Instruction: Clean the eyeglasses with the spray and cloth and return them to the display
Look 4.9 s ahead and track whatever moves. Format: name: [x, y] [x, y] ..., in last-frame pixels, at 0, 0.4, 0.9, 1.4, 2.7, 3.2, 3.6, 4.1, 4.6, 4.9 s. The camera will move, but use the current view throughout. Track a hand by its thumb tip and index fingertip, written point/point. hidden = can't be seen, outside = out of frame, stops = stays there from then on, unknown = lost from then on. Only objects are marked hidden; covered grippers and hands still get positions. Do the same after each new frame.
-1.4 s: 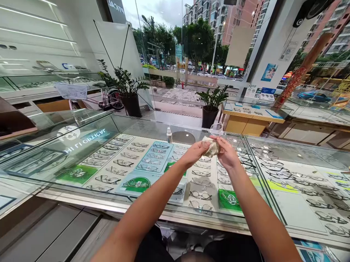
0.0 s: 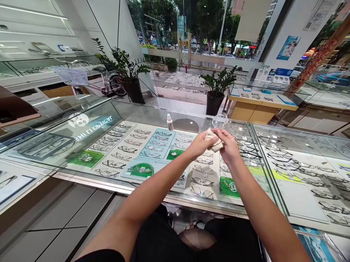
clear-framed eyeglasses: [218, 127] [218, 126] [219, 127] [219, 128] [203, 154] [198, 158] [199, 153] [206, 142] [207, 149] [209, 147]
beige cleaning cloth: [213, 140] [215, 140] [216, 144] [215, 143] [206, 169] [200, 168] [213, 163] [206, 133] [208, 138] [210, 137]
left hand: [220, 138]/[219, 134] [218, 138]/[219, 135] [217, 137]/[220, 136] [214, 131]/[216, 139] [211, 148]/[204, 155] [210, 151]/[196, 156] [210, 151]/[208, 152] [209, 131]/[210, 134] [214, 135]/[209, 141] [213, 137]/[212, 139]
right hand: [217, 131]/[215, 131] [219, 130]/[217, 130] [219, 131]/[217, 131] [220, 130]/[218, 130] [210, 166]/[207, 165] [209, 170]/[210, 170] [211, 162]/[209, 161] [211, 139]/[210, 142] [211, 146]/[211, 148] [213, 145]/[213, 146]

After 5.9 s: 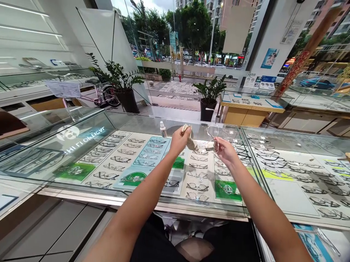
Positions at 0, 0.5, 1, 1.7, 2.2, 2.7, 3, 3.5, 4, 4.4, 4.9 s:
clear-framed eyeglasses: [214, 141] [222, 132] [221, 136] [209, 133] [205, 131] [207, 133] [208, 133] [210, 133] [210, 133] [210, 121] [228, 86]
beige cleaning cloth: [189, 140] hidden hidden hidden hidden hidden hidden hidden hidden hidden [189, 148]
left hand: [190, 129]/[189, 135] [198, 138]/[195, 129] [214, 151]/[217, 147] [197, 139]/[201, 136] [184, 132]/[186, 130] [187, 133]/[190, 132] [189, 133]/[192, 133] [192, 132]/[194, 132] [193, 133]/[195, 131] [190, 119]/[192, 117] [194, 86]/[199, 78]
right hand: [214, 138]/[214, 140] [226, 132]/[226, 134] [223, 135]/[223, 136] [217, 137]/[214, 131] [225, 137]/[225, 133] [224, 136]/[221, 132] [226, 135]/[222, 132] [228, 133]/[224, 131] [227, 133]/[223, 131] [231, 122]/[227, 117] [263, 87]/[258, 76]

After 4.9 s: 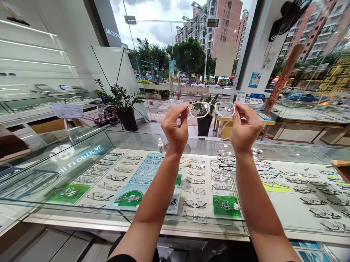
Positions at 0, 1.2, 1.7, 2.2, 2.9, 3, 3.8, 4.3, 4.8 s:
clear-framed eyeglasses: [212, 110] [205, 112] [204, 115] [206, 130] [206, 130] [206, 131] [210, 124] stops
left hand: [186, 111]/[190, 106] [182, 110]/[185, 106] [181, 112]/[184, 108] [197, 120]/[202, 118] [201, 119]/[201, 119] [201, 119]/[201, 119] [196, 114]/[209, 121] [198, 116]/[203, 119] [208, 126]/[206, 129]
right hand: [237, 110]/[233, 103] [227, 116]/[225, 110] [224, 117]/[222, 113] [213, 132]/[210, 133] [210, 134]/[209, 134] [210, 134]/[209, 134] [214, 125]/[214, 124] [210, 127]/[210, 126] [208, 129]/[206, 129]

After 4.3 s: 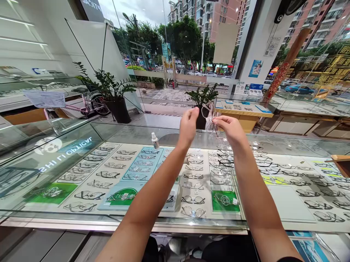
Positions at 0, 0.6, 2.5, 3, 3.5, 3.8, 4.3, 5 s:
clear-framed eyeglasses: [210, 116] [210, 117] hidden [217, 143] [198, 146] [199, 148] [188, 141] [192, 143]
left hand: [198, 107]/[203, 112] [210, 121]/[207, 123] unknown
right hand: [212, 121]/[212, 120] [210, 124]/[207, 124] [280, 108]/[297, 136] [261, 104]/[267, 134] [201, 146]/[201, 148] [202, 147]/[202, 149] [208, 147]/[209, 150] [195, 156]/[191, 145]

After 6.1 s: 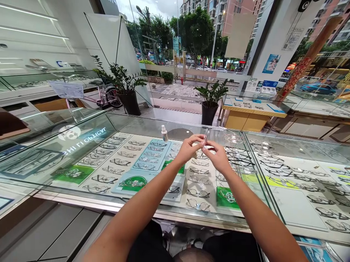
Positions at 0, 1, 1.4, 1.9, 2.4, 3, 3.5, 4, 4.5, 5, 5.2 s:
clear-framed eyeglasses: [205, 140] [225, 136] [221, 137] [204, 144] [209, 141] [215, 139] stops
beige cleaning cloth: hidden [190, 154] [190, 154] [190, 154] [190, 154] [190, 154] [190, 154] [190, 154] [191, 153] [194, 140] [195, 142]
small white spray bottle: [165, 133] [167, 129] [187, 140] [194, 146] [196, 146] [200, 149] [170, 131] [171, 135] stops
left hand: [205, 143]/[205, 145] [174, 130]/[170, 130] [181, 126]/[188, 146] [197, 135]/[197, 149] [199, 137]/[198, 151] [203, 141]/[200, 154] [175, 134]/[173, 134] [173, 133]/[165, 126] [193, 156]/[190, 153] [189, 137]/[193, 137] [191, 135]/[196, 136]
right hand: [202, 148]/[201, 143] [211, 142]/[209, 144] [210, 142]/[207, 145] [204, 147]/[201, 150] [208, 144]/[205, 146] [214, 140]/[211, 142] stops

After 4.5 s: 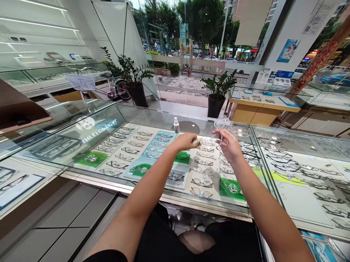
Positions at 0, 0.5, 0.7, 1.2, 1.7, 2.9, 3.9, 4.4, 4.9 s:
clear-framed eyeglasses: [220, 130] [220, 130] [220, 130] [217, 133] [219, 132] [211, 135] [211, 136] [206, 140] [209, 140]
beige cleaning cloth: [196, 143] [198, 130] [200, 132] [202, 128] [201, 136] [197, 132] [202, 136] [203, 132] [210, 130]
left hand: [197, 147]/[194, 144] [194, 128]/[198, 128] [196, 126]/[201, 128] [198, 125]/[201, 124] [199, 141]/[198, 125] [194, 121]/[189, 124] [207, 129]/[201, 128] [207, 129]/[204, 139] [209, 137]/[205, 134]
right hand: [220, 131]/[217, 133] [220, 131]/[217, 132] [219, 131]/[217, 133] [215, 133]/[213, 135] [218, 132]/[215, 133] [211, 136]/[208, 139] [207, 139]/[205, 142] [206, 139]/[203, 143] [207, 139]/[206, 140]

